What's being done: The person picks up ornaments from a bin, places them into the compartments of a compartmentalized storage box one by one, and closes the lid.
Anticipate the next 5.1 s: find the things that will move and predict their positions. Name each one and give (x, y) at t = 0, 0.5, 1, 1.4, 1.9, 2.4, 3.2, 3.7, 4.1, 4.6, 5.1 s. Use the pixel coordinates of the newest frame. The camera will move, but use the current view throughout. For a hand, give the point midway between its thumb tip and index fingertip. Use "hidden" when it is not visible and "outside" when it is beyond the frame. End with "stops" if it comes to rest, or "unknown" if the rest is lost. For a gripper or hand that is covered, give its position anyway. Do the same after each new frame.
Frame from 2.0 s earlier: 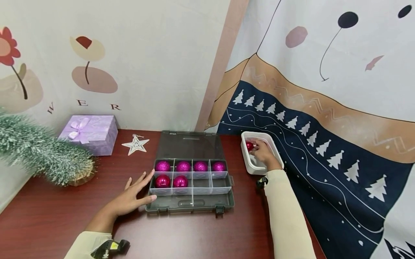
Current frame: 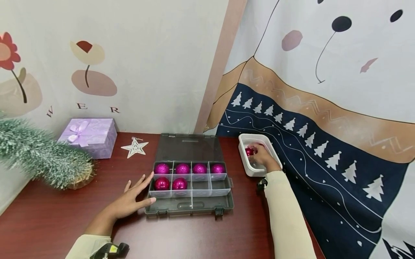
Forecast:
shiny crimson-pink ball ornament: (250, 152) (253, 147) (258, 148) (250, 149) (237, 156) (221, 162) (206, 174) (203, 178) (202, 182) stops
right hand: (244, 153) (248, 146) (252, 146) (244, 148) (232, 155) (216, 164) (199, 175) (196, 179) (195, 183) stops

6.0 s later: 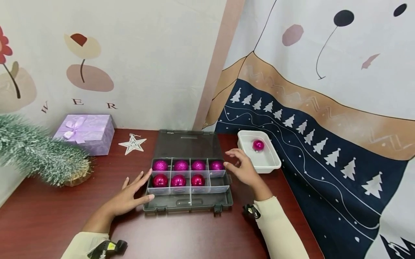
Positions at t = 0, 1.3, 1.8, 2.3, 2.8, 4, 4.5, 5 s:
shiny magenta ball ornament: (258, 145) (258, 145) (257, 145) (254, 149) (254, 147) (249, 147) (238, 157) (228, 164)
right hand: (219, 159) (250, 142) (248, 144) (248, 148) (248, 146) (245, 145) (235, 155) (224, 163)

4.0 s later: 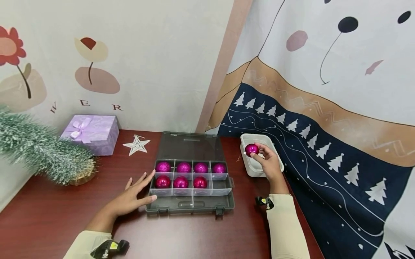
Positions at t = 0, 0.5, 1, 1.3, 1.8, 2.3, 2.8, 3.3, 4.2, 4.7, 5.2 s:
shiny magenta ball ornament: (252, 150) (241, 160) (231, 166) (224, 171) (221, 177) (221, 179) (220, 181) stops
right hand: (248, 148) (237, 158) (227, 165) (220, 170) (217, 177) (216, 179) (216, 180) (216, 181) (221, 163) (221, 158) (220, 159)

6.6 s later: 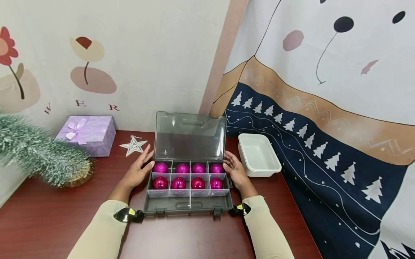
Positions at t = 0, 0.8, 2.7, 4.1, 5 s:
left hand: (146, 154) (149, 150) (143, 168) (155, 175) (206, 192)
right hand: (219, 158) (218, 153) (226, 167) (223, 182) (216, 191)

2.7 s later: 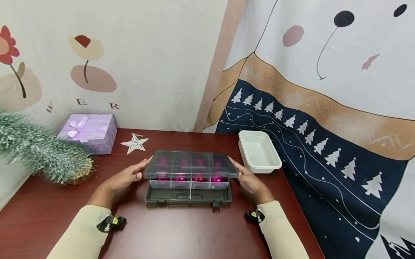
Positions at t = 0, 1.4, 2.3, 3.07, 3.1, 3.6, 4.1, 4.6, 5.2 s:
left hand: (144, 166) (156, 172) (206, 189) (206, 194) stops
right hand: (226, 164) (223, 179) (216, 188) (216, 191) (216, 191) (213, 192) (212, 191) (213, 188) (213, 187)

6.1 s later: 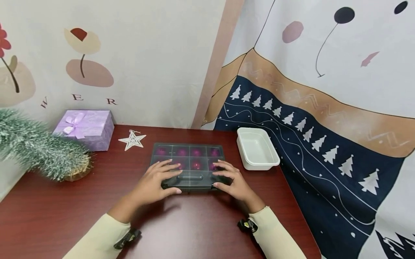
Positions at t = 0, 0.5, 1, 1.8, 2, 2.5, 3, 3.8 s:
left hand: (176, 182) (161, 189) (157, 191) (155, 187) stops

